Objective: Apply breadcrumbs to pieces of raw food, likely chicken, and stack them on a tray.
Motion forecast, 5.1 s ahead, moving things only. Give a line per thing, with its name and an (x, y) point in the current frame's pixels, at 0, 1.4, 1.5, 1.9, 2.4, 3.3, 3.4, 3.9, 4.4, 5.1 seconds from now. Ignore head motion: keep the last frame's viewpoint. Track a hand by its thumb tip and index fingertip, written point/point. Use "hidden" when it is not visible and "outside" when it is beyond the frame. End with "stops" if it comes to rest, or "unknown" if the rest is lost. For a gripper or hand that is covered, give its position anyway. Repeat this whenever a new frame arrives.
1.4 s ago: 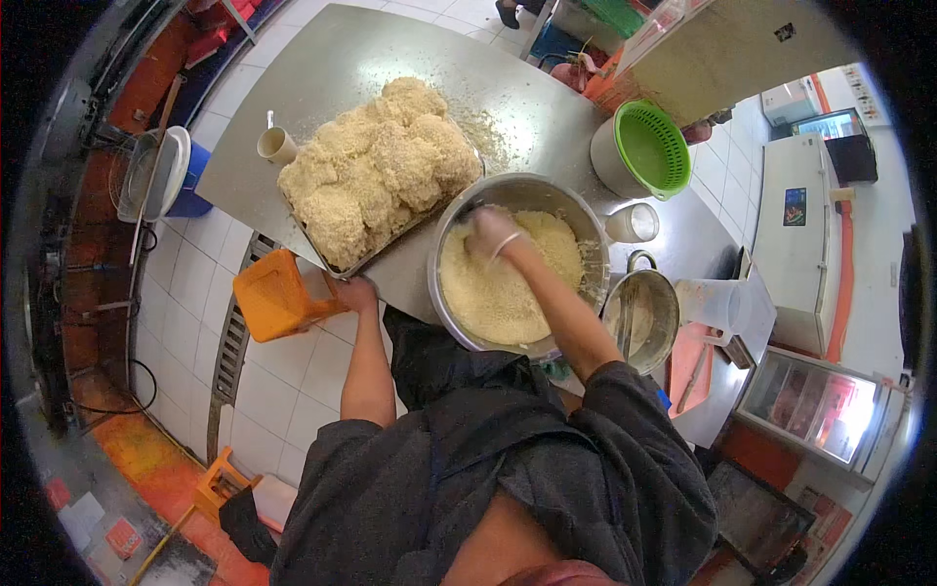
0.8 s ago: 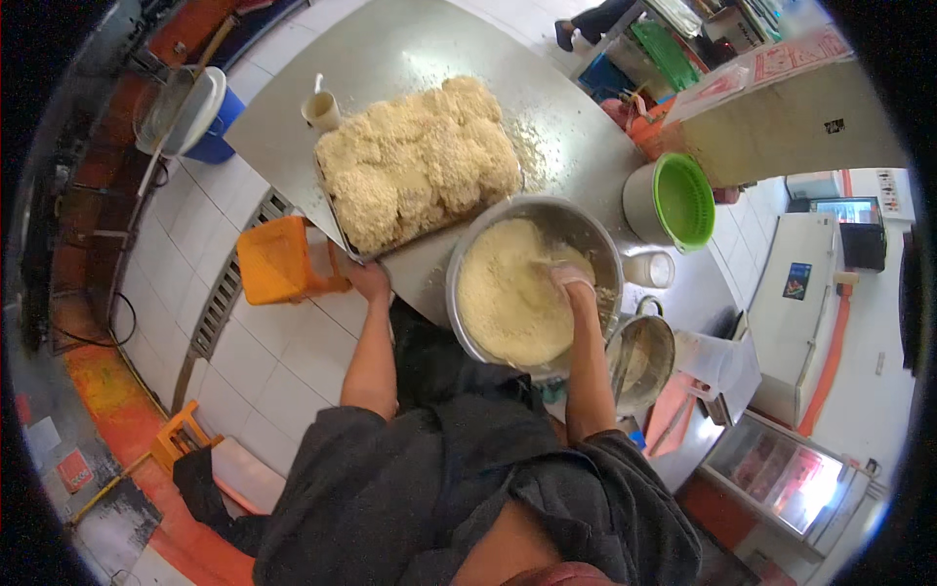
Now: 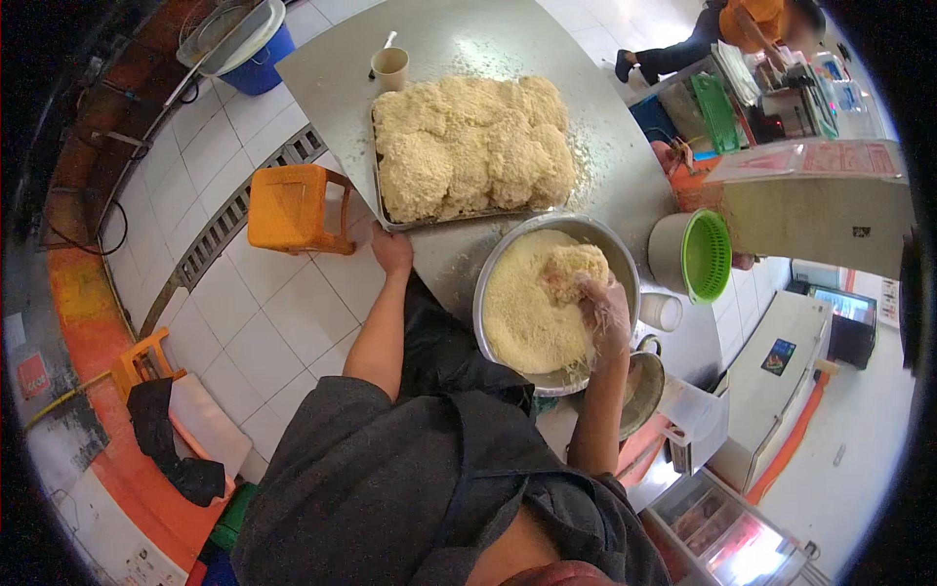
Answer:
metal tongs: (614, 398) (614, 398) (614, 398) (614, 398) (614, 398) (614, 398) (613, 398) (610, 402) (623, 406) (622, 415)
chicken piece: (574, 271) (463, 145) (463, 145) hidden hidden hidden hidden hidden hidden hidden
left hand: (390, 227)/(382, 223) (395, 231)/(387, 223) (396, 231)/(389, 223) (396, 230)/(390, 224) (397, 227)/(390, 224) (378, 219)/(371, 213) (376, 218)/(369, 214) (384, 217)/(372, 209) (378, 209)/(369, 210) (370, 214)/(364, 211)
right hand: (581, 275)/(578, 263) (483, 170)/(497, 188) (458, 150)/(474, 155) (466, 138)/(460, 124) (490, 197)/(481, 184) (622, 304)/(627, 296) (624, 355)/(633, 351) (612, 435)/(620, 427) (612, 429)/(613, 425) (607, 439)/(608, 432)

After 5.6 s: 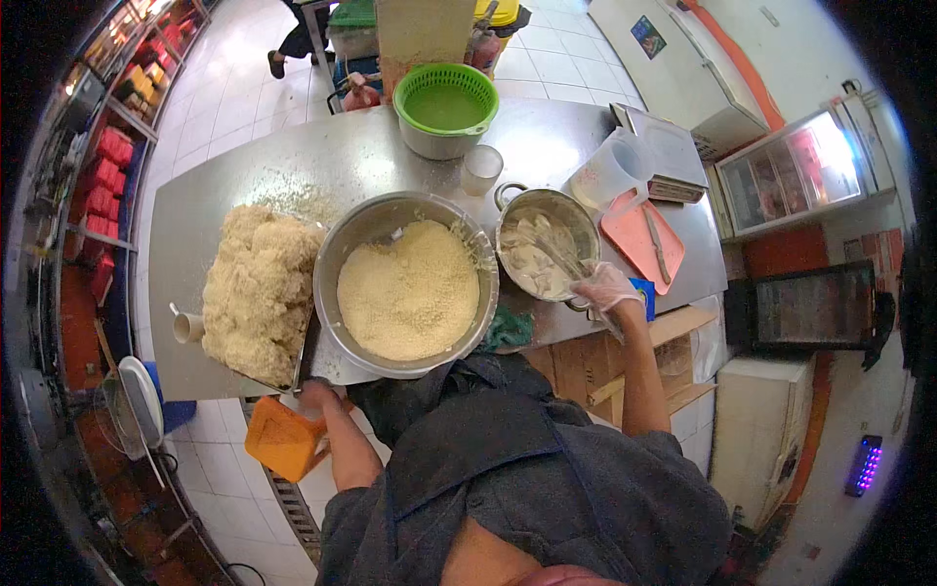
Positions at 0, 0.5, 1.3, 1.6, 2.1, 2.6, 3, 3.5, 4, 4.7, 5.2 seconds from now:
metal tongs: (561, 261) (549, 249) (535, 236) (552, 252) (557, 241) (553, 256) (586, 255) (436, 304) (450, 297) (472, 287) (472, 287)
chicken piece: (524, 234) (516, 228) (514, 223) (515, 241) (526, 227) (522, 233) (560, 220) (386, 310) (386, 310) hidden hidden
right hand: (574, 285)/(582, 270) (564, 265)/(569, 264) (546, 258)/(556, 260) (573, 274)/(582, 269) (579, 258)/(577, 255) (566, 276)/(571, 275) (598, 279)/(598, 272) (496, 316)/(505, 299) (491, 247)/(501, 237) (426, 288)/(442, 274) (406, 300)/(411, 281)

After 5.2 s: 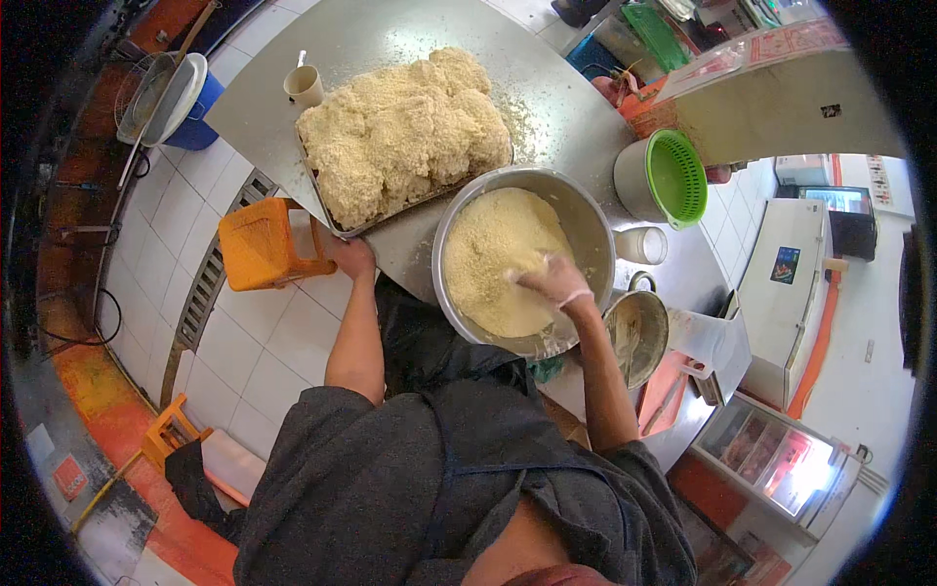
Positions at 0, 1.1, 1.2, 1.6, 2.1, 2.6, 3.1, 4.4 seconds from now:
right hand: (518, 273)/(528, 260) (523, 273)/(532, 233) (531, 271)/(537, 236) (502, 215)/(519, 203) (508, 272)/(511, 256) (532, 301)/(545, 264) (515, 211)/(532, 199) (461, 193)/(448, 179)

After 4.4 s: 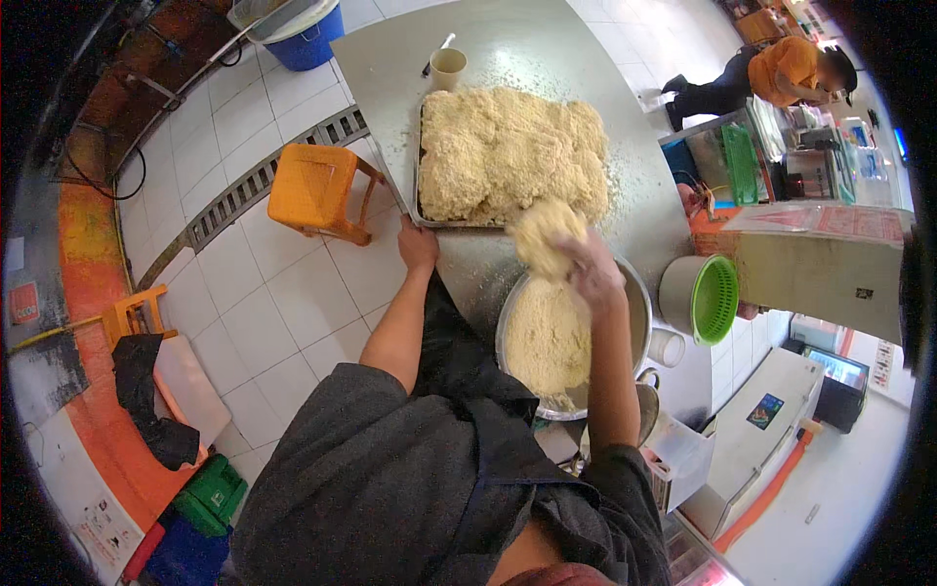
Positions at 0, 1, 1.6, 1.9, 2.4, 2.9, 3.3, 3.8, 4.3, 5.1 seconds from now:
metal tongs: (619, 435) (619, 435) (613, 435) (616, 428) (635, 455) (616, 419) (622, 446) (601, 445) stops
chicken piece: hidden hidden hidden hidden (632, 412) (605, 347) (559, 299) (559, 299) (559, 299) hidden
left hand: (420, 224)/(411, 217) (396, 221)/(389, 213) (391, 203)/(383, 190) (404, 190)/(391, 182) (396, 192)/(383, 188) (398, 199)/(386, 195) (409, 211)/(398, 207) (388, 209)/(379, 203) (399, 206)/(387, 201) (410, 216)/(401, 208)
right hand: (558, 239)/(547, 220) (621, 341)/(625, 336) (604, 460)/(604, 458) (601, 453)/(599, 454) (613, 473)/(610, 481) (601, 442)/(595, 439) (609, 464)/(611, 461) (491, 327)/(502, 322) (553, 314)/(566, 299) (568, 271)/(582, 270)

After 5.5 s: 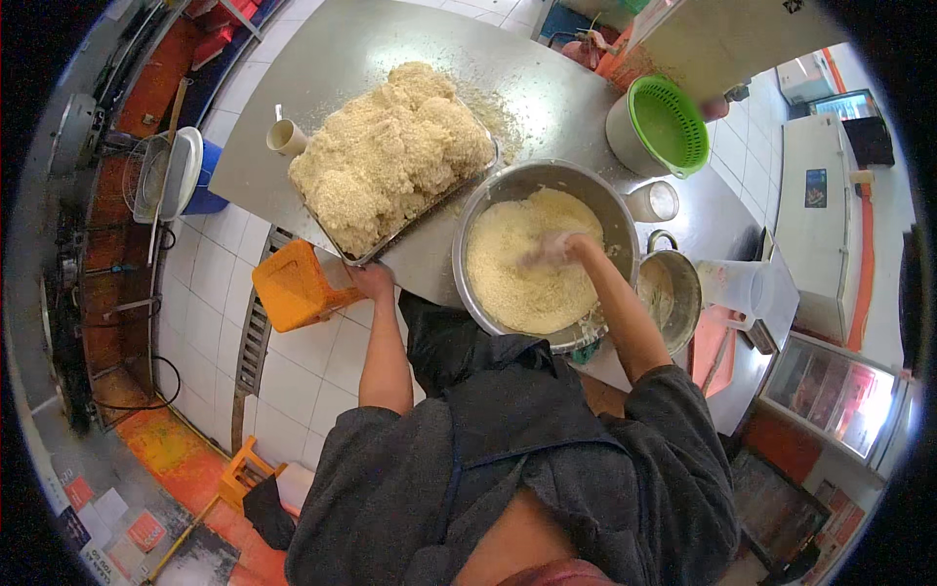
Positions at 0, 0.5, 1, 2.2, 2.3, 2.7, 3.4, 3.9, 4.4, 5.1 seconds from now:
metal tongs: (649, 300) (649, 300) (649, 300) (649, 300) (649, 300) (649, 300) (649, 300) (649, 300) (672, 324) (691, 327)
chicken piece: hidden hidden hidden (553, 215) (524, 176) (416, 83) (403, 91) hidden hidden hidden
left hand: (363, 259)/(347, 256) (357, 261)/(344, 259) (372, 261)/(364, 264) (370, 266)/(354, 265) (373, 266)/(355, 268) (382, 261)/(355, 273) (381, 259)/(358, 268) (376, 255)/(361, 257) (350, 257)/(350, 263) (352, 253)/(347, 256)
right hand: (518, 256)/(526, 249) (520, 290)/(519, 262) (511, 241)/(510, 226) (558, 220)/(554, 209) (536, 185)/(527, 171) (434, 86)/(446, 88) (387, 81)/(406, 77) (603, 150)/(600, 150) (666, 347)/(665, 345) (676, 345)/(675, 347)

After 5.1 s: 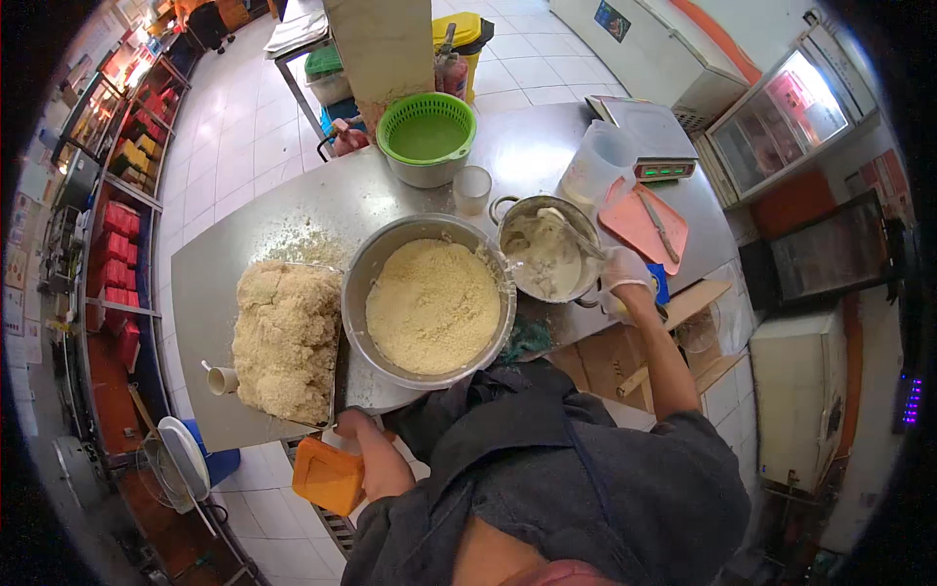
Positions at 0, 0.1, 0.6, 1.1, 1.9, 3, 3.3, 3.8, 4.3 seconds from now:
metal tongs: (583, 240) (592, 248) (457, 295) (549, 268) (498, 288) stops
chicken piece: (549, 223) (559, 224) (426, 277) (415, 301) (415, 301) hidden hidden hidden hidden
right hand: (602, 259)/(606, 261) (606, 266)/(612, 264) (506, 317)/(509, 309) (578, 263)/(583, 257) (426, 324)/(439, 304) (400, 307)/(412, 301) (419, 334)/(414, 318) (454, 372)/(449, 352) (384, 300)/(399, 283)

